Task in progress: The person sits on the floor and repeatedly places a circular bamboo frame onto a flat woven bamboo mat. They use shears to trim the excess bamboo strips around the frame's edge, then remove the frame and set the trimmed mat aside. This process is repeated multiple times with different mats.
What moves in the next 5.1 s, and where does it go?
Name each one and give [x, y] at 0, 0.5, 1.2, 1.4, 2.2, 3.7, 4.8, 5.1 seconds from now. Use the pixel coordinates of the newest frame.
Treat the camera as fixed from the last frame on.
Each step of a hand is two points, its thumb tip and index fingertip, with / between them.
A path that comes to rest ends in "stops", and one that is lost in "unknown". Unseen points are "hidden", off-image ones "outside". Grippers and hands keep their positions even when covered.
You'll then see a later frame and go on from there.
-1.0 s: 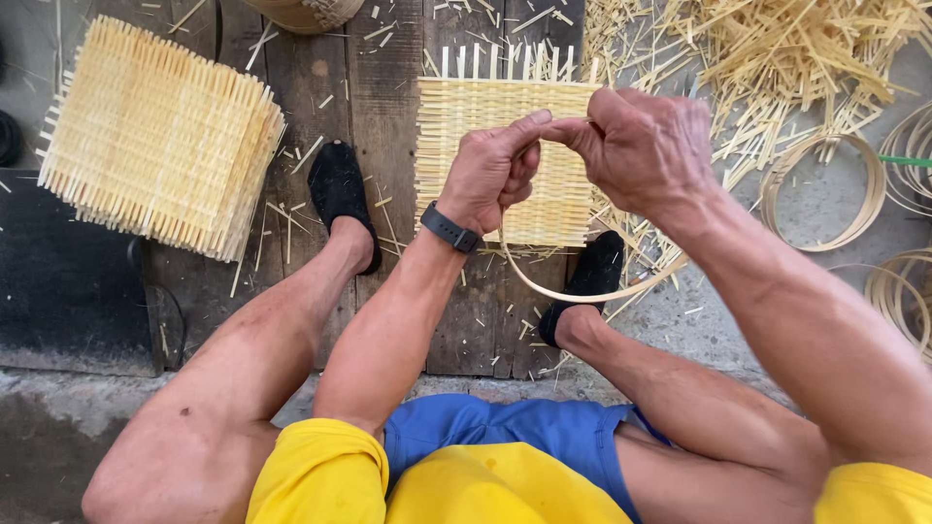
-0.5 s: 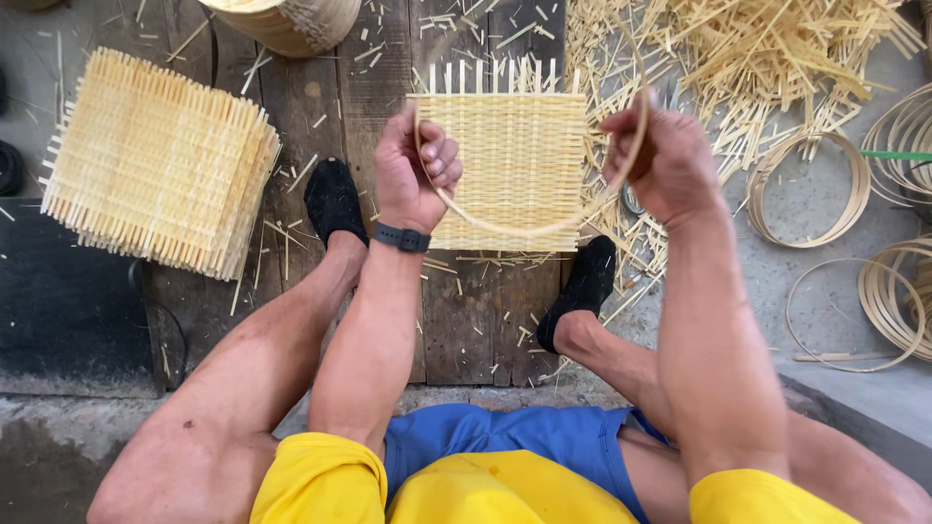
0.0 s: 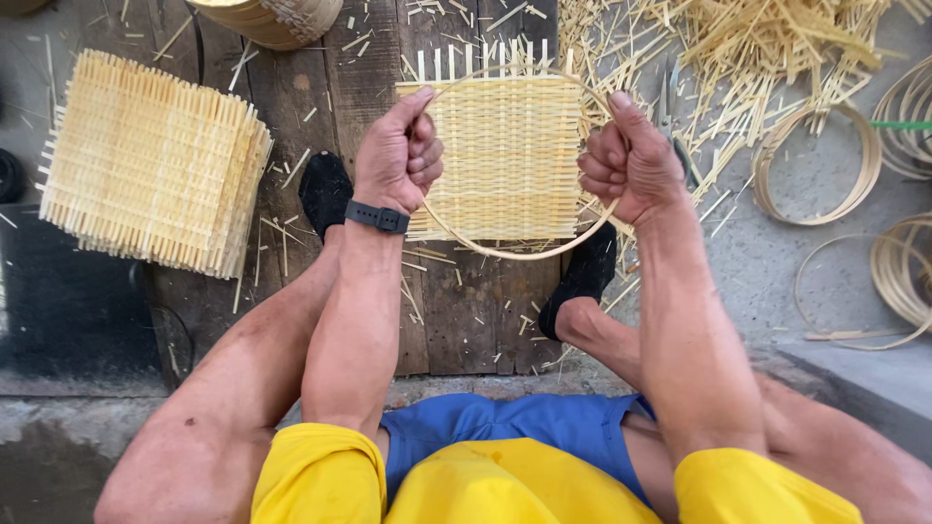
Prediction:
thin bamboo hoop: [513, 162] [509, 131] [507, 122] [491, 130] [487, 154] [500, 152] [495, 167] [488, 174]
woven bamboo mat: [492, 157] [492, 157] [492, 157] [492, 157] [492, 157] [478, 85] [484, 125] [486, 138]
left hand: [420, 88]/[415, 130] [399, 96]/[401, 135] [397, 119]/[412, 144] [403, 130]/[403, 129] [420, 161]/[410, 153] [492, 83]/[489, 91] [431, 133]/[433, 149] [438, 130]/[434, 147]
right hand: [619, 92]/[625, 154] [635, 70]/[636, 129] [631, 91]/[615, 116] [571, 128]/[575, 114] [558, 150]/[565, 141] [503, 109]/[524, 72] [441, 98]/[498, 122] [457, 92]/[488, 97]

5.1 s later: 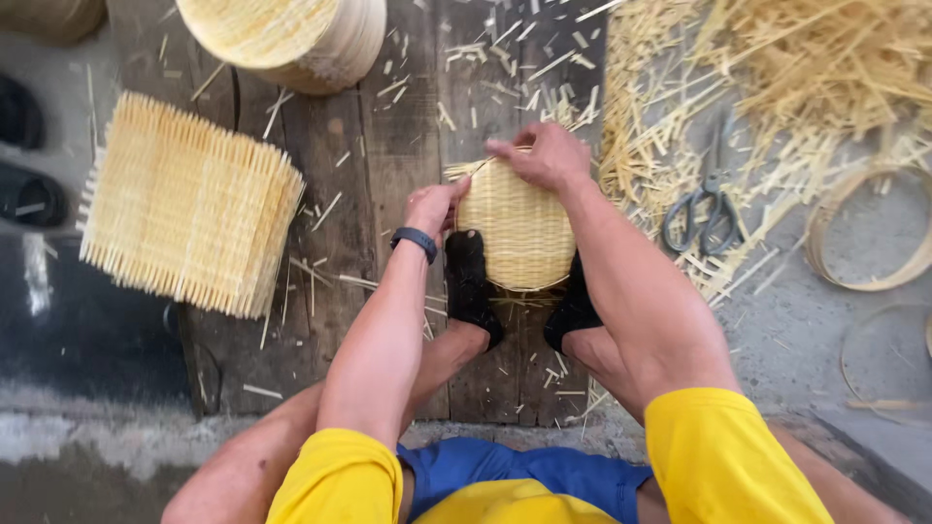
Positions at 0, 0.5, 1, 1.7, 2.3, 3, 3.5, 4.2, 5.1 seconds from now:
thin bamboo hoop: [518, 223] [519, 217] [520, 182] [522, 219] [512, 237] [536, 243] [541, 242] [532, 232] [531, 242]
woven bamboo mat: [518, 223] [520, 218] [525, 189] [530, 221] [515, 240] [543, 245] [552, 246] [540, 235] [537, 244]
round wooden mold with handle: hidden hidden [520, 169] [524, 216] [513, 234] [539, 241] [544, 241] [534, 232] [531, 242]
metal shears: [709, 191] [709, 191] [709, 191] [700, 206] [580, 265] [634, 230] [613, 212] [619, 210] [603, 216]
left hand: [470, 178]/[465, 192] [509, 158]/[481, 153] [501, 226]/[517, 209] [556, 248]/[499, 186] [551, 269]/[506, 197] [552, 284]/[559, 207] [527, 292]/[581, 230] [548, 278]/[561, 221] [559, 262]/[507, 199]
right hand: [490, 147]/[521, 145] [570, 146]/[567, 173] [805, 168]/[822, 169] [673, 241]/[693, 235] [560, 284]/[571, 295] [637, 245]/[661, 234] [636, 235]/[656, 220] [633, 229]/[661, 219] [618, 236]/[643, 216]

